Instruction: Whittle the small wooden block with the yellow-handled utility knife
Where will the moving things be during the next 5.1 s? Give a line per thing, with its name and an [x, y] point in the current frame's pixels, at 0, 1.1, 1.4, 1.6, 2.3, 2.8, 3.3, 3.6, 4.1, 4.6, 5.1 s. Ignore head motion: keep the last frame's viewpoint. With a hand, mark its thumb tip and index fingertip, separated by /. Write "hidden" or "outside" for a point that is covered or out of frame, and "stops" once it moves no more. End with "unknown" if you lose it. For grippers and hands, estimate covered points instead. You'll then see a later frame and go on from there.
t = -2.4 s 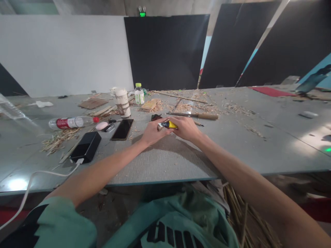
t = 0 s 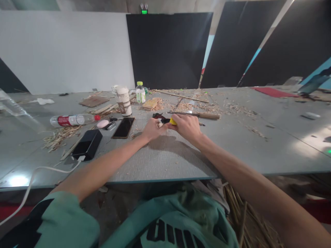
left hand: [171, 124]/[165, 130] [174, 128]/[172, 121] [174, 127]/[171, 123] [174, 126]/[172, 123] [175, 126]/[173, 123] [176, 126]/[173, 123] [175, 126]/[172, 122] [175, 129]/[173, 122] [175, 127]/[173, 121] [174, 126]/[172, 121] [172, 121]/[161, 130]

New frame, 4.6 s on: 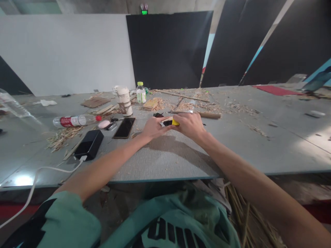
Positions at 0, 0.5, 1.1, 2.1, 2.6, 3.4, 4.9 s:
yellow and black utility knife: [175, 123] [175, 120] [175, 123] [181, 116] [178, 122] [179, 120] [176, 123]
left hand: [175, 126]/[172, 121] [173, 121]/[162, 130] [176, 127]/[173, 122] [165, 116]/[168, 116] [165, 120]/[165, 111] [175, 127]/[164, 116] [175, 126]/[163, 123]
right hand: [168, 124]/[176, 123] [168, 121]/[177, 121] [167, 126]/[178, 124] [172, 116]/[182, 122] [170, 124]/[180, 126] [171, 121]/[180, 124] [173, 123]/[178, 123]

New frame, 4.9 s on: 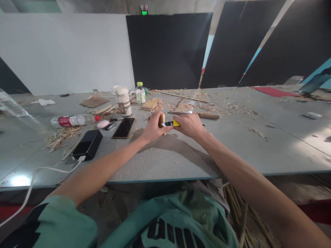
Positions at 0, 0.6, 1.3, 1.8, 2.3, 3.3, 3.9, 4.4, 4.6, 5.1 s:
yellow and black utility knife: [176, 123] [176, 122] [175, 122] [175, 121] [178, 117] [175, 122] [175, 121] [176, 118] [176, 121] [173, 124]
left hand: [175, 127]/[162, 123] [175, 125]/[162, 122] [172, 126]/[161, 123] [175, 123]/[163, 123] [173, 123]/[162, 125] [174, 125]/[162, 124] [172, 123]/[163, 123] [170, 119]/[160, 123] [171, 122]/[161, 122] [172, 127]/[163, 123]
right hand: [172, 123]/[177, 124] [174, 121]/[177, 122] [174, 121]/[176, 122] [174, 121]/[177, 121] [175, 116]/[180, 117] [174, 123]/[176, 123] [176, 121]/[176, 122] [172, 119]/[177, 120] [171, 122]/[176, 123] [171, 125]/[173, 124]

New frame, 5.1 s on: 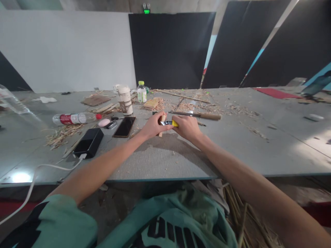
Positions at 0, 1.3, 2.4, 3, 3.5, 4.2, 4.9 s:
yellow and black utility knife: [174, 123] [175, 120] [182, 117] [180, 118] [179, 118] [168, 131] [171, 125]
left hand: [173, 126]/[164, 123] [174, 122]/[164, 124] [163, 112]/[162, 121] [165, 115]/[162, 123] [160, 110]/[163, 122] [153, 106]/[155, 123] [157, 110]/[158, 123]
right hand: [172, 124]/[174, 124] [176, 121]/[176, 121] [173, 116]/[181, 121] [172, 118]/[182, 122] [170, 119]/[180, 123] [166, 128]/[171, 133] [171, 120]/[174, 127]

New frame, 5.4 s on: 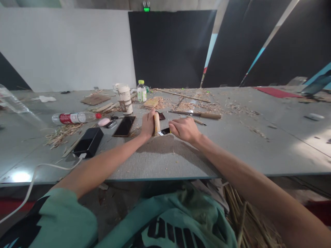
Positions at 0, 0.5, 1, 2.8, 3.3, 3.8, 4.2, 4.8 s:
yellow and black utility knife: [169, 130] [178, 119] [169, 131] [174, 125] [178, 122] stops
right hand: [169, 125]/[173, 131] [179, 113]/[180, 122] [169, 125]/[173, 132] [174, 119]/[179, 128] [178, 115]/[185, 125] stops

